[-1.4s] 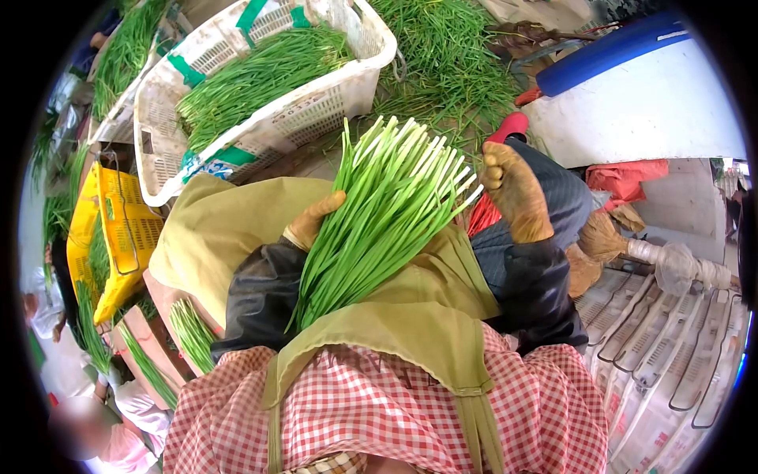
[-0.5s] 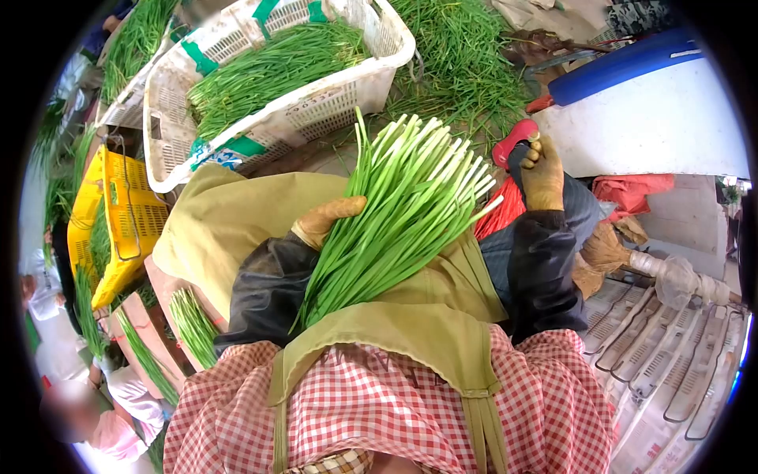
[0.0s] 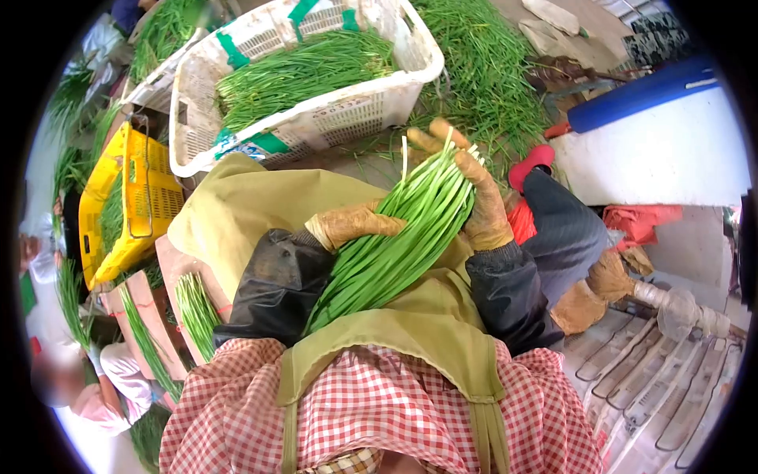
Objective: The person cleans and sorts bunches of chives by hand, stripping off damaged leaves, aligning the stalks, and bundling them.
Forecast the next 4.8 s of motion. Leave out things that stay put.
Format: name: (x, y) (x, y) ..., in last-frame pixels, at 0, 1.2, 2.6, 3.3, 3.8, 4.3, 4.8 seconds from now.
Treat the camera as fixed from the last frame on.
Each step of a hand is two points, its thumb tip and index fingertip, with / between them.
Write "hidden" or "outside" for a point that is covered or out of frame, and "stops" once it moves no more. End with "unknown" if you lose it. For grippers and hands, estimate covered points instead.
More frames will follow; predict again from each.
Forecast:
bunch of trimmed green chives: (397, 235) (398, 236) (365, 240) (562, 65) hidden (161, 395) (213, 353)
left hand: (399, 232)/(416, 217) (421, 164)/(418, 155) (356, 208)/(411, 216) (331, 221)/(356, 198) unknown
right hand: (472, 154)/(439, 128) (447, 160)/(439, 131) (380, 134)/(376, 136) unknown

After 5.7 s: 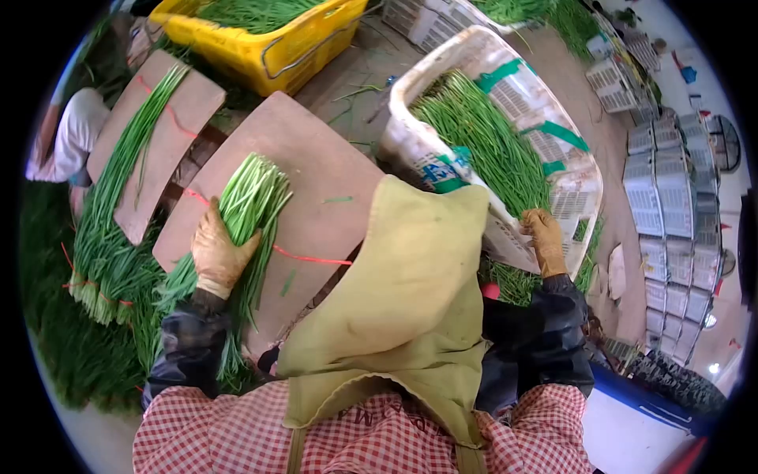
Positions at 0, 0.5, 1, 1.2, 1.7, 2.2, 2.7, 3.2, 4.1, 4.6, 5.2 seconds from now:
bunch of trimmed green chives: (235, 231) (232, 250) (215, 244) stops
bunch of chives with yellowed leaves: hidden hidden (481, 117) (481, 119) (494, 122) (493, 123) (502, 118) (522, 134) (525, 140) (588, 183) (636, 357)
left hand: (255, 238)/(212, 198) (257, 256)/(206, 188) (457, 104)/(442, 63) (492, 87)/(478, 72) (450, 64)/(450, 76) (476, 62)/(472, 73) (483, 67)/(490, 78) (517, 86)/(535, 104) (504, 141)/(510, 124) (500, 135)/(500, 119) (550, 320)/(556, 296)
right hand: (530, 209)/(525, 212) (520, 167)/(525, 164) (485, 125)/(497, 106) (487, 126)/(492, 118) (494, 139)/(495, 131) (489, 145)/(496, 133) (478, 111)/(507, 87) (511, 131)/(528, 116) (516, 131)/(523, 117) (644, 182)/(638, 173) (693, 357)/(690, 353)

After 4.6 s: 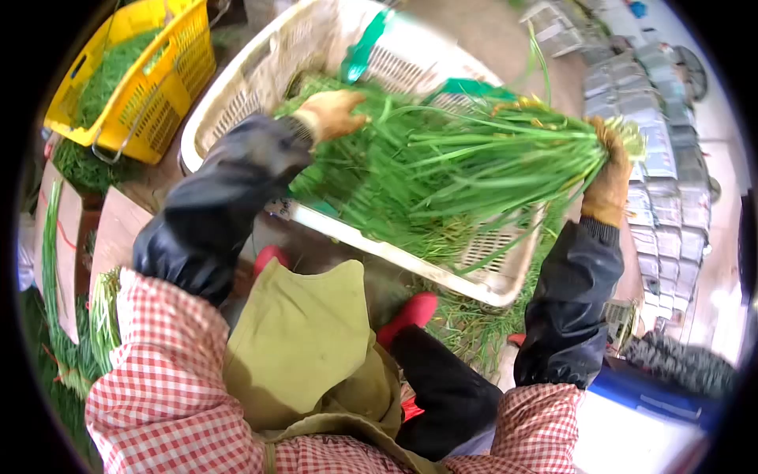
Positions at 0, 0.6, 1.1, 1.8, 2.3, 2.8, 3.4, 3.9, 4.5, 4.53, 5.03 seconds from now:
bunch of chives with yellowed leaves: (509, 154) (593, 438) (516, 465) (482, 442) (445, 424) (451, 366) (430, 398) (442, 422) (535, 439) (541, 427) (472, 420)
left hand: (359, 122)/(360, 100) outside/(308, 472) (512, 468)/(537, 405) (501, 416)/(507, 410) (438, 393)/(447, 413) (480, 360)/(488, 368) (442, 384)/(459, 390) (411, 469)/(395, 457) (537, 460)/(528, 457) (539, 445)/(532, 443) (411, 454)/(497, 423)
right hand: (607, 134)/(592, 120) (687, 429)/(685, 422) (607, 450)/(588, 430) (479, 460)/(486, 432) (444, 422)/(439, 434) (468, 382)/(482, 370) (467, 406)/(438, 404) (476, 355)/(463, 337) (407, 339)/(403, 335) (404, 343)/(400, 339) (500, 364)/(502, 347)

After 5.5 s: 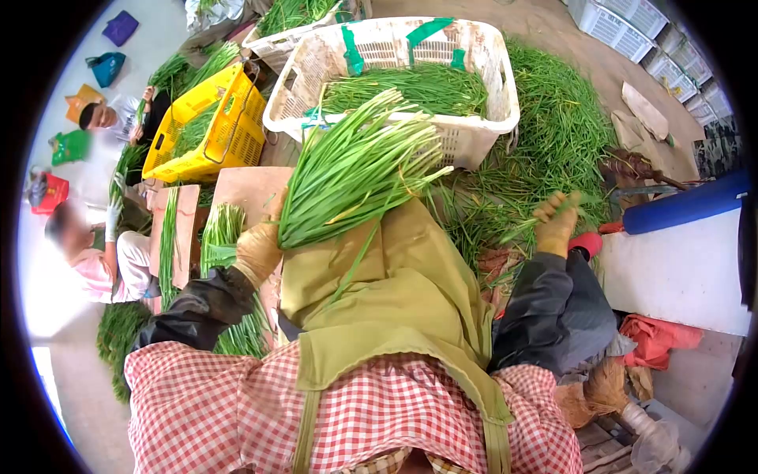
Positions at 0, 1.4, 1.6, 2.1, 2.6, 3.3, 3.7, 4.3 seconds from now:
bunch of chives with yellowed leaves: (349, 178) (354, 190) (366, 182) (371, 176) (369, 166) (369, 175) (374, 180) (366, 171)
left hand: (279, 247)/(279, 192) (284, 206)/(306, 163) (290, 219)/(307, 179) (305, 214)/(327, 193) (310, 221)/(317, 186) (304, 226)/(310, 206) (289, 226)/(305, 208) (275, 214)/(289, 207)
right hand: (552, 186)/(538, 192) (455, 156)/(438, 150) (490, 158)/(473, 151) (461, 180)/(449, 188) (542, 153)/(519, 159) (429, 161)/(422, 173) (562, 174)/(564, 174) (482, 173)/(476, 177)

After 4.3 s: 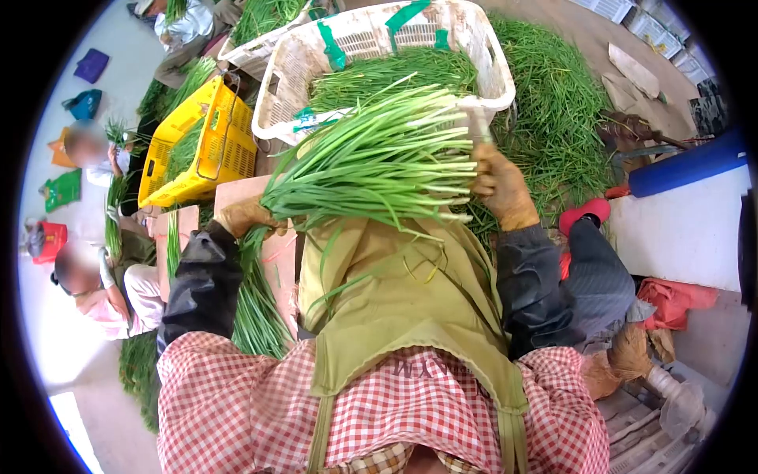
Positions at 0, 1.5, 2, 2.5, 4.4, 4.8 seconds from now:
bunch of chives with yellowed leaves: (367, 166) (364, 165) (463, 117) (363, 175) (359, 175) (355, 180)
left hand: (280, 224)/(294, 214) (294, 197)/(295, 165) (346, 108)/(366, 92) (299, 231)/(298, 243) (286, 232)/(287, 248) (299, 239)/(302, 241)
right hand: (487, 154)/(481, 158) (553, 183)/(547, 185) (508, 194)/(494, 199) (510, 194)/(505, 170) (526, 157)/(526, 149) (369, 141)/(375, 160)

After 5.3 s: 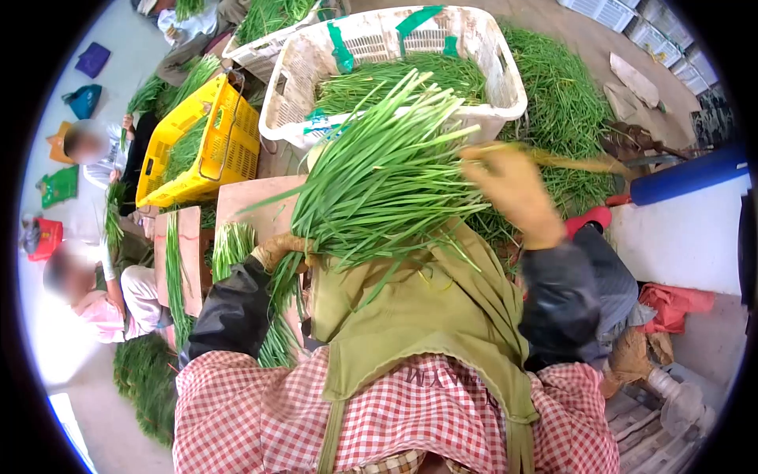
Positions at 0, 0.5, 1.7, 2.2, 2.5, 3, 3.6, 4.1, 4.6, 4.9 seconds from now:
bunch of chives with yellowed leaves: (373, 184) (370, 182) (354, 192) stops
left hand: (311, 242)/(314, 256) (296, 244)/(302, 255) (289, 260)/(287, 276) (290, 259)/(296, 270) (282, 251)/(291, 271) (287, 253)/(292, 268) (284, 253)/(294, 271) (293, 252)/(297, 269) (286, 241)/(294, 269) (292, 246)/(290, 269)
right hand: (469, 168)/(471, 160) (539, 147)/(534, 143) (413, 163)/(414, 177) (536, 146)/(540, 150) (416, 158)/(413, 161) (524, 166)/(519, 173) (471, 122)/(472, 134) (383, 153)/(393, 163) (547, 123)/(545, 130) (395, 143)/(404, 141)

